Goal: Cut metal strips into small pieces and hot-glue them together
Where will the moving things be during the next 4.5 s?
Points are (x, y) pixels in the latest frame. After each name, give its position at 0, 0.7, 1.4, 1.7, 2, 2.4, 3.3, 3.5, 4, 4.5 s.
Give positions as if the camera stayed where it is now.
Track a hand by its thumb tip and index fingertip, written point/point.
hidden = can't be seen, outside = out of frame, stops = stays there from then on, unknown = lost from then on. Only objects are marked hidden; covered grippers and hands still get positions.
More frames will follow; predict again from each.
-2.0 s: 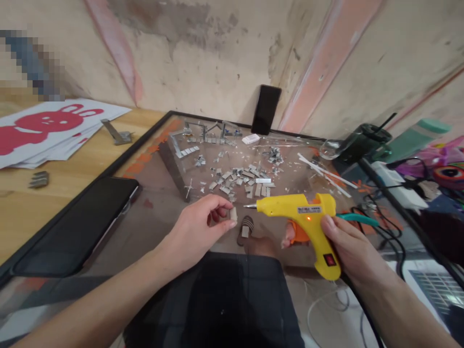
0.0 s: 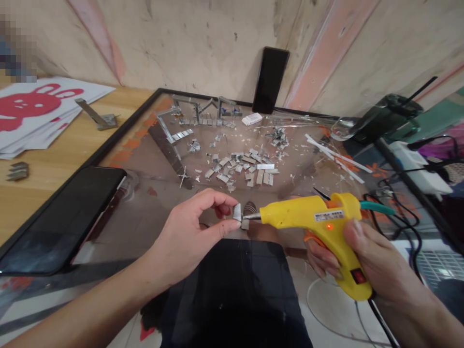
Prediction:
right hand: (343, 221)/(321, 250) (352, 226)/(325, 257) (346, 226)/(313, 245) (344, 221)/(313, 242) (349, 220)/(317, 243) (348, 223)/(314, 245) (350, 229)/(313, 248) (349, 223)/(320, 251) (350, 227)/(323, 258) (347, 223)/(318, 251)

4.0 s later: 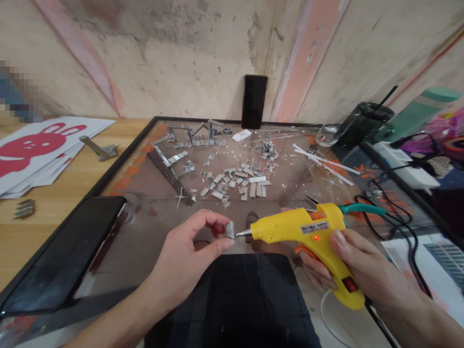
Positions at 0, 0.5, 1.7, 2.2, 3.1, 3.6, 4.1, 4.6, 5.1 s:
yellow hot glue gun: (313, 233) (313, 230) (316, 230) (353, 190) (338, 207) (346, 218) (346, 218) (346, 218) (344, 213)
right hand: (331, 234)/(312, 266) (328, 230)/(308, 259) (331, 233)/(311, 257) (347, 214)/(366, 160) (330, 240)/(322, 220) (248, 241)/(248, 233) (244, 234)/(244, 230) (244, 237)/(242, 231) (343, 230)/(354, 210)

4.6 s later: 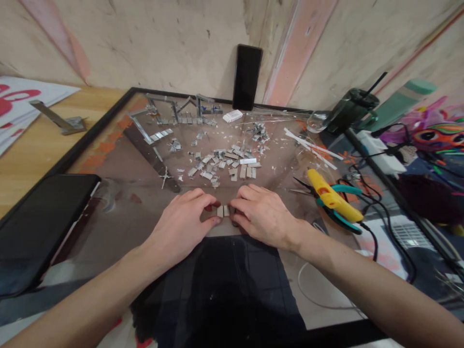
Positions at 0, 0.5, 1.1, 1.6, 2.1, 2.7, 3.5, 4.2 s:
yellow hot glue gun: (328, 195) (325, 193) (319, 204) (312, 210) (307, 206) (284, 196) (284, 200) (284, 200)
teal-handled pliers: (334, 206) (334, 206) (334, 206) (334, 206) (327, 192) (305, 182) (310, 184) (310, 184)
right hand: (232, 216)/(231, 211) (324, 207)/(334, 190) (332, 217)/(331, 192) (348, 207)/(338, 203) (330, 212)/(325, 214) (309, 198)/(305, 203) (254, 213)/(253, 209) (232, 213)/(231, 217)

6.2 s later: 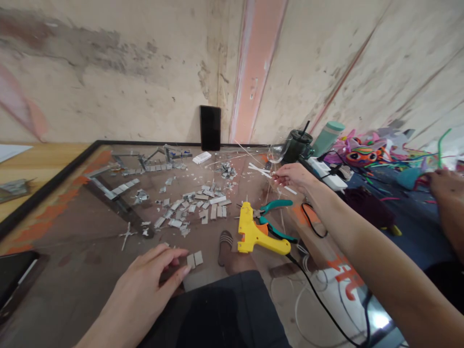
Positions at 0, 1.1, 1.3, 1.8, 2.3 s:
long thin metal strip: (255, 159) (221, 170) (177, 221) outside (56, 230)
left hand: (186, 263)/(188, 258) (185, 235)/(180, 205) (176, 211)/(181, 193) (145, 248)/(145, 239) (155, 241)/(168, 233)
right hand: (273, 171)/(271, 173) (227, 179)/(223, 184) (190, 225)/(184, 230) (179, 235)/(163, 223) (172, 240)/(186, 254)

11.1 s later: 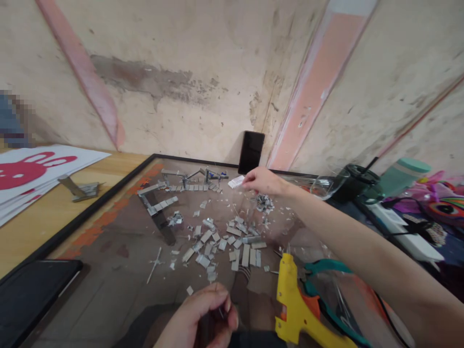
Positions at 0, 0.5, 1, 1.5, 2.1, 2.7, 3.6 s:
right hand: (241, 191)/(242, 192) (246, 176)/(249, 173) unknown

